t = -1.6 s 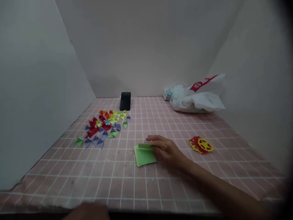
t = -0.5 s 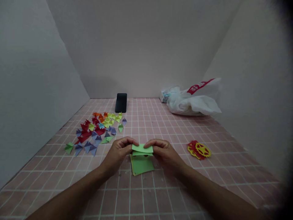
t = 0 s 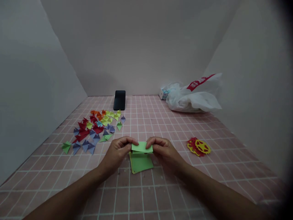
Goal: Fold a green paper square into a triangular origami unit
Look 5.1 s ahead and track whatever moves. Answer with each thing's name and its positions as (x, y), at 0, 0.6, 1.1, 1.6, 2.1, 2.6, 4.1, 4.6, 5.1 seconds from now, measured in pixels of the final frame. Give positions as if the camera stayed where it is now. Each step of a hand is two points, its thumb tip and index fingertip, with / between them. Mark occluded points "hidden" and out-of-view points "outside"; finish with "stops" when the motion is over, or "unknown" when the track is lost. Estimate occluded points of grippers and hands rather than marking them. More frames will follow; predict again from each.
green paper square: (142, 147) (143, 147) (141, 154) stops
left hand: (134, 145)/(137, 145) (132, 143)/(136, 143) (142, 147)/(137, 154) (140, 147)/(137, 153) (141, 148)/(139, 149) (141, 149)/(139, 147) (138, 148)/(139, 155) stops
right hand: (150, 149)/(147, 148) (152, 148)/(150, 150) (150, 153)/(147, 159) (145, 150)/(142, 146) (144, 148)/(146, 152) (144, 149)/(146, 155) stops

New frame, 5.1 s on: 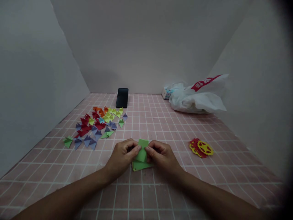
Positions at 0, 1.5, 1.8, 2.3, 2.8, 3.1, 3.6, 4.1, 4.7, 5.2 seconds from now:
green paper square: (142, 150) (140, 147) (141, 153) (142, 156) (141, 155) (141, 157) (142, 159) (141, 156) (141, 154) (142, 156)
left hand: (141, 147)/(141, 155) (139, 145)/(133, 153) (142, 148)/(138, 149) (145, 149)/(141, 154) (145, 148)/(139, 153) (144, 148)/(139, 154) (146, 151)/(141, 156) (144, 150)/(141, 148) (141, 149)/(139, 148) (142, 151)/(140, 149)
right hand: (145, 148)/(149, 155) (143, 150)/(145, 158) (144, 151)/(151, 161) (146, 148)/(151, 157) (146, 146)/(151, 157) (145, 148)/(148, 156) (145, 149)/(148, 155) (146, 148)/(147, 147) (148, 150)/(148, 147) (150, 151)/(148, 149)

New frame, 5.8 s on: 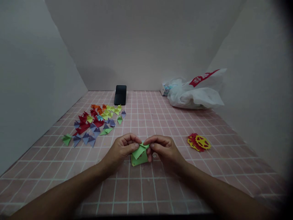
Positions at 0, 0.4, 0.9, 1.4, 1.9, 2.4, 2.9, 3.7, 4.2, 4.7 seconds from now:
left hand: (141, 145)/(140, 144) (141, 143)/(140, 143) (142, 144)/(142, 144) (142, 142)/(140, 144) (142, 144)/(141, 142) (142, 143)/(142, 141) (143, 142)/(139, 147) (143, 140)/(138, 145) (143, 144)/(139, 148) (142, 145)/(139, 150)
right hand: (149, 146)/(145, 145) (149, 147)/(143, 145) (151, 150)/(142, 149) (147, 149)/(143, 143) (146, 141)/(148, 154) (145, 144)/(151, 154) (146, 142)/(150, 155) (147, 145)/(149, 149) (145, 144)/(150, 154) (144, 147)/(148, 156)

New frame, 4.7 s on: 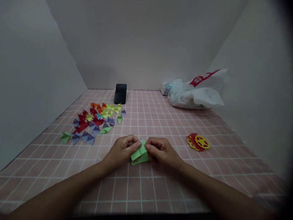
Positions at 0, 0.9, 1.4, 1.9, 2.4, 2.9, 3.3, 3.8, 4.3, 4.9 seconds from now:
green paper square: (139, 150) (139, 150) (139, 147) (142, 143) (144, 150) (143, 148) (142, 150) (142, 150) (140, 147) (141, 148)
left hand: (142, 144)/(139, 149) (142, 144)/(138, 150) (144, 150)/(138, 152) (143, 144)/(136, 146) (144, 146)/(139, 144) (141, 144)/(139, 146) (142, 145)/(139, 148) (141, 142)/(139, 148) stops
right hand: (144, 146)/(148, 155) (142, 148)/(147, 153) (144, 147)/(147, 150) (145, 145)/(150, 147) (145, 148)/(146, 150) (144, 149)/(147, 147) (146, 148)/(145, 146) (150, 149)/(143, 150) (148, 145)/(145, 143) (144, 144)/(146, 149)

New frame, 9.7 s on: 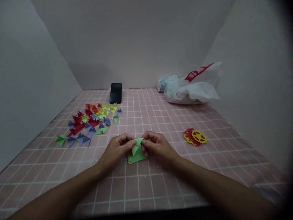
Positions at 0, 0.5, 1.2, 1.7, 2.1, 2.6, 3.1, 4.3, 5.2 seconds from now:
green paper square: (137, 145) (136, 147) (136, 148) (136, 143) (137, 144) (136, 144) (136, 145) (136, 144) (145, 166)
left hand: (137, 141)/(136, 146) (137, 141)/(134, 149) (137, 142)/(133, 149) (134, 137)/(131, 147) (136, 139)/(136, 149) (138, 140)/(137, 150) (138, 140)/(138, 150) (138, 140)/(139, 150) (142, 167)/(141, 165)
right hand: (140, 141)/(143, 144) (139, 143)/(142, 146) (139, 142)/(142, 147) (138, 144)/(139, 149) (136, 149)/(138, 150) (136, 149)/(138, 150) (135, 151)/(137, 150) (134, 151)/(137, 150) (146, 164)/(143, 168)

